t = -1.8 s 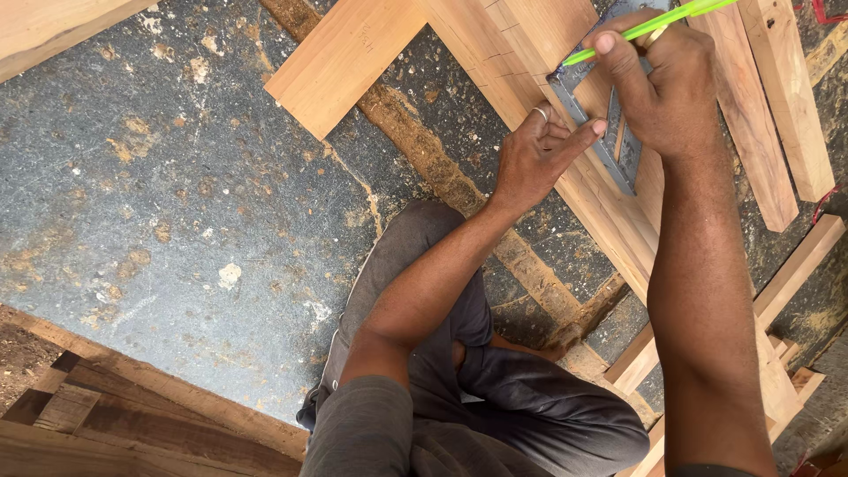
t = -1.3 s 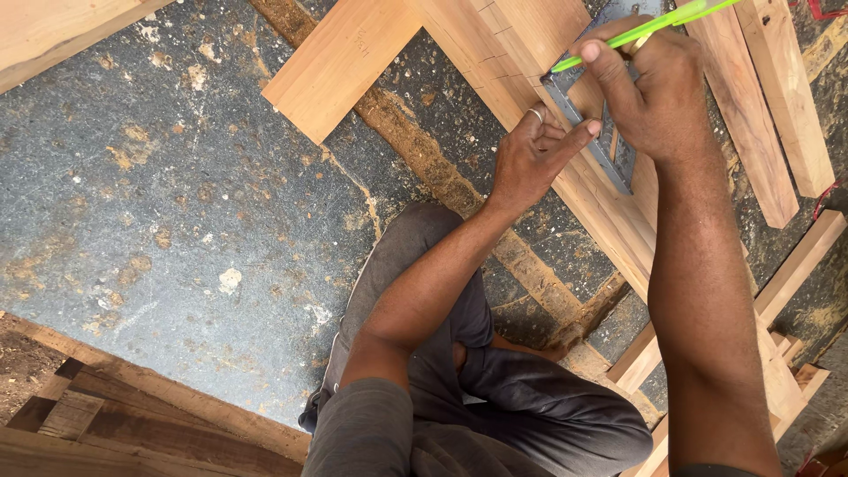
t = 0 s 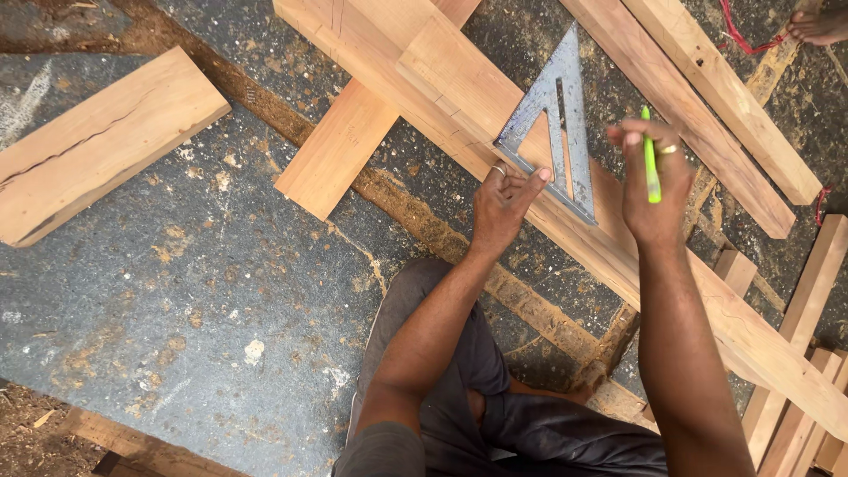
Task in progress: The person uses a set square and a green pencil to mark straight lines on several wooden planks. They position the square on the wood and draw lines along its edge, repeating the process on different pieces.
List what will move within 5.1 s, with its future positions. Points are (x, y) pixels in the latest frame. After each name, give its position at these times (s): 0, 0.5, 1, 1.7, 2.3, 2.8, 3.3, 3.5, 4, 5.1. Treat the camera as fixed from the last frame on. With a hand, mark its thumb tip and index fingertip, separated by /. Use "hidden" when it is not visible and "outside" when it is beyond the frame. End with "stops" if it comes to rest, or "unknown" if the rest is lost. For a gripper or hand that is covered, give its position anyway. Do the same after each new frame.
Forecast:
metal triangular set square: (550, 133) (563, 149) (612, 201) (590, 180) (589, 183) (587, 153) (588, 151) (590, 149) (581, 185) (575, 163)
green pencil: (649, 155) (638, 236) (668, 281) (641, 263) (684, 262) (622, 164) (612, 158) (608, 163) (627, 139) (628, 257)
left hand: (542, 173)/(527, 180) (550, 189)/(533, 195) (608, 250)/(581, 249) (580, 226)/(563, 229) (580, 228)/(557, 236) (580, 227)/(563, 226) (579, 228)/(562, 227) (581, 228)/(563, 230) (579, 228)/(560, 233) (570, 213)/(556, 216)
right hand: (631, 133)/(626, 126) (597, 250)/(626, 224) (628, 282)/(649, 264) (601, 259)/(618, 245) (670, 245)/(652, 234) (572, 180)/(566, 180) (563, 179)/(566, 173) (563, 186)/(564, 182) (578, 151)/(583, 152) (594, 250)/(612, 241)

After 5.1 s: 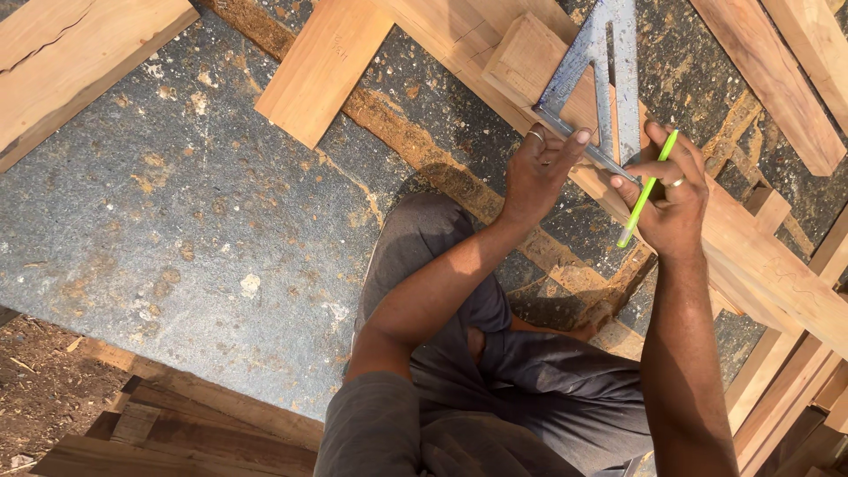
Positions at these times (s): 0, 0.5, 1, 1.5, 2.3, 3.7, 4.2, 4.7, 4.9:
metal triangular set square: (596, 77) (600, 80) (601, 81) (596, 80) (589, 115) (585, 93) (597, 94) (586, 89) (573, 97)
green pencil: (648, 188) (649, 188) (649, 188) (701, 132) (609, 50) (655, 47) (722, 88) (766, 256) (762, 255)
long wooden plank with pencil lines: (709, 219) (709, 219) (709, 219) (709, 219) (709, 219) (709, 219) (709, 219) (726, 227) (732, 238)
left hand: (585, 137)/(570, 142) (585, 139)/(570, 145) (586, 140)/(568, 144) (584, 139)/(566, 146) (585, 139)/(567, 138) (582, 138)/(567, 143) (581, 140)/(567, 145) (583, 148)/(568, 171) (558, 149)/(564, 172)
right hand: (610, 181)/(632, 170) (609, 180)/(631, 171) (609, 180)/(631, 171) (658, 106)/(638, 100) (560, 70)/(568, 73) (606, 46)/(609, 50) (679, 62)/(662, 64) (709, 250)/(767, 232) (705, 263)/(760, 233)

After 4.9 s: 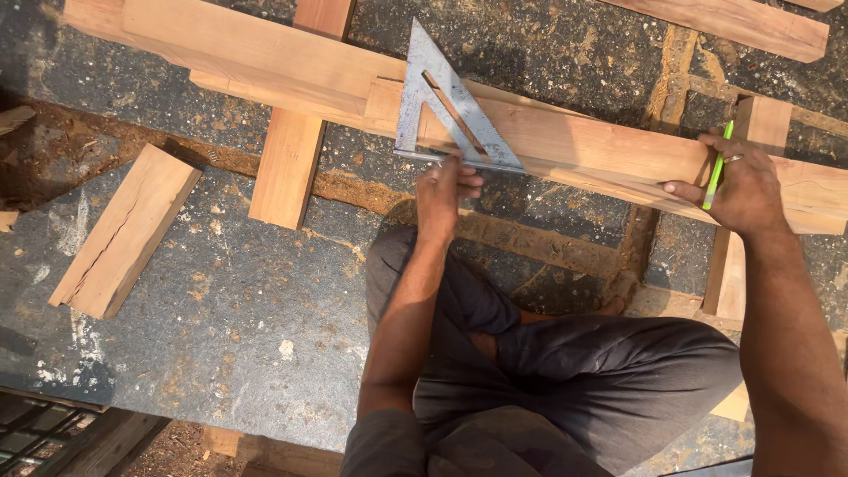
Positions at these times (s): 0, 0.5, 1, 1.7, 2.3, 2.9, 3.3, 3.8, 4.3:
metal triangular set square: (444, 113) (409, 231) (408, 239) (434, 231) (532, 115) (527, 82) stops
green pencil: (718, 164) (674, 118) (677, 123) (680, 163) (739, 174) (617, 157) (629, 155) (633, 154) (624, 152)
long wooden plank with pencil lines: (649, 162) (653, 136) (659, 145) (655, 178) (525, 149) stops
left hand: (452, 154)/(472, 169) (414, 263)/(420, 274) (409, 257)/(415, 267) (426, 267)/(441, 271) (533, 151)/(542, 165) (541, 131)/(544, 150) (536, 133)/(534, 160) stops
right hand: (664, 193)/(710, 145) (630, 144)/(661, 102) (625, 148)/(672, 114) (639, 179)/(675, 160) (698, 173)/(715, 166) (582, 152)/(593, 139) (594, 153)/(607, 143) (593, 153)/(615, 145) (590, 149)/(604, 138)

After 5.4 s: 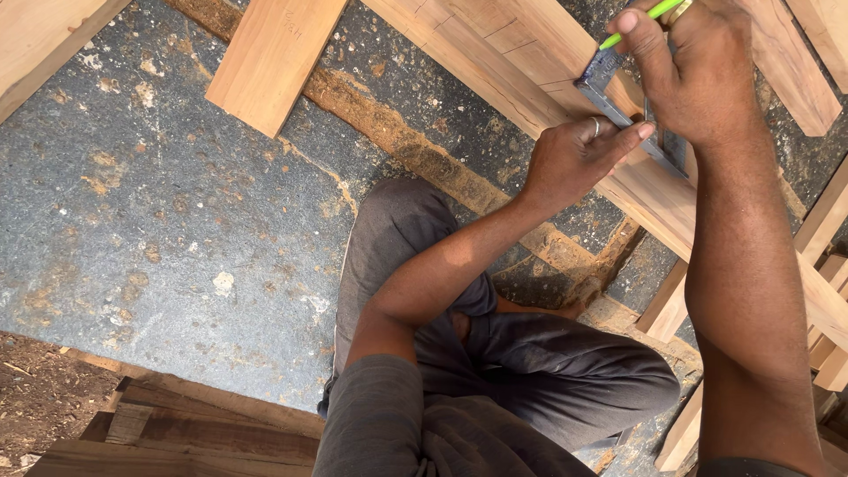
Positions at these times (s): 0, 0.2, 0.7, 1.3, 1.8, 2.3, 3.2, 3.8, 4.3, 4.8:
metal triangular set square: (620, 95) (615, 103) (603, 86) (634, 50) (615, 39) (613, 41) (584, 61) (573, 66) (588, 50) (616, 34)
green pencil: (643, 20) (639, 33) (671, 27) (743, 118) (699, 127) (701, 128) outside outside outside (772, 109)
left hand: (643, 140)/(602, 169) (641, 140)/(607, 166) (644, 136)/(611, 158) (630, 125)/(587, 160) (613, 107)/(583, 142) (611, 108)/(578, 144) (609, 106)/(578, 141) (611, 105)/(579, 140) (609, 107)/(579, 143) (608, 105)/(582, 133)
right hand: (635, 28)/(620, 39) (618, 44)/(611, 53) (619, 39)/(625, 39) (690, 76)/(676, 80) (652, 90)/(649, 71) (653, 95)/(651, 82) (599, 8)/(589, 12) (591, 13)/(587, 14) outside (705, 78)/(702, 77)

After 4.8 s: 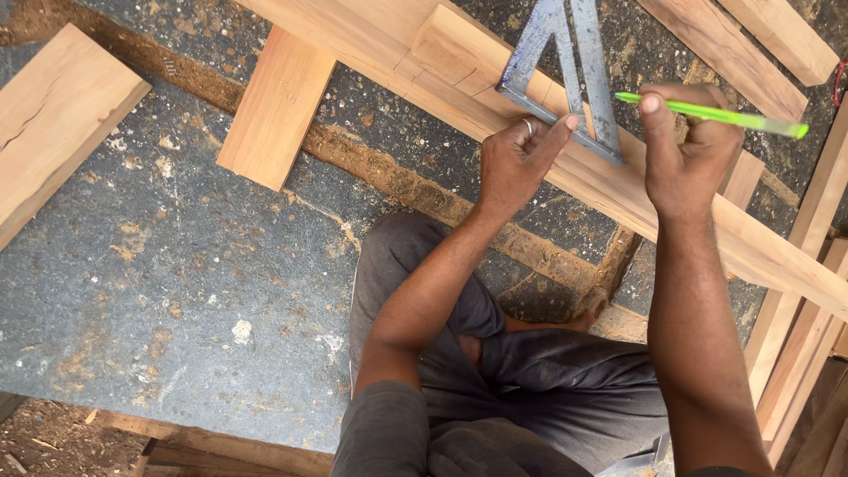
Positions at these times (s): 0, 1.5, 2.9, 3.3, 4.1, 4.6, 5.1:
metal triangular set square: (563, 69) (421, 368) stops
green pencil: (712, 114) (798, 283) (770, 239) (761, 234) (741, 236) (764, 234) (775, 323)
long wooden plank with pencil lines: (649, 179) (810, 278) (782, 115) (752, 7) outside (792, 46) (792, 46)
long pale wooden plank with a knot: (596, 179) (810, 292) (803, 234) (774, 192) (656, 161) (766, 201) (735, 228)
left hand: (571, 127)/(554, 154) (685, 289)/(700, 255) (710, 121)/(736, 46) (674, 31)/outside outside (655, 206)/(677, 144) (607, 199)/(647, 143)
right hand: (649, 95)/(647, 94) (803, 261)/(818, 260) (771, 223)/(789, 223) (765, 216)/(776, 215) (742, 221)/(741, 224) (768, 219)/(779, 221) (796, 308)/(791, 303)

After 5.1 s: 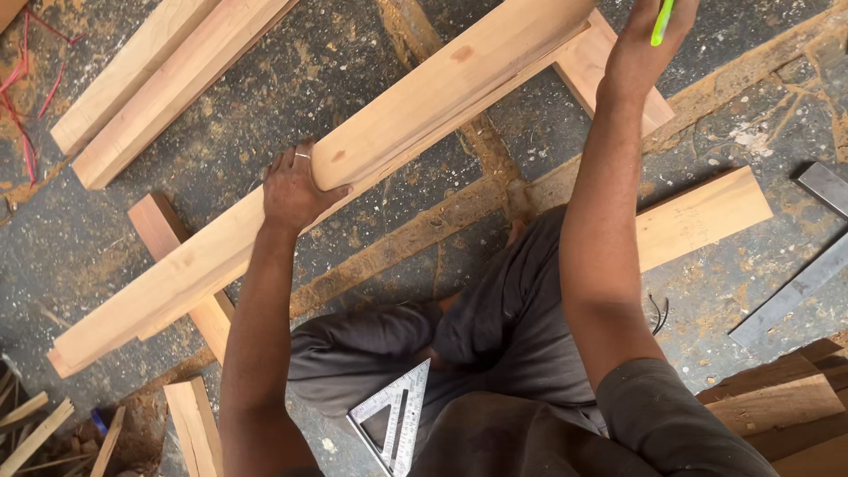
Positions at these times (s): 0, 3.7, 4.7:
green pencil: (662, 20) (566, 32) hidden
long pale wooden plank with a knot: (344, 159) (57, 178) (373, 147)
left hand: (350, 192)/(312, 140) outside (267, 201)/(305, 211)
right hand: outside (544, 6)/outside outside

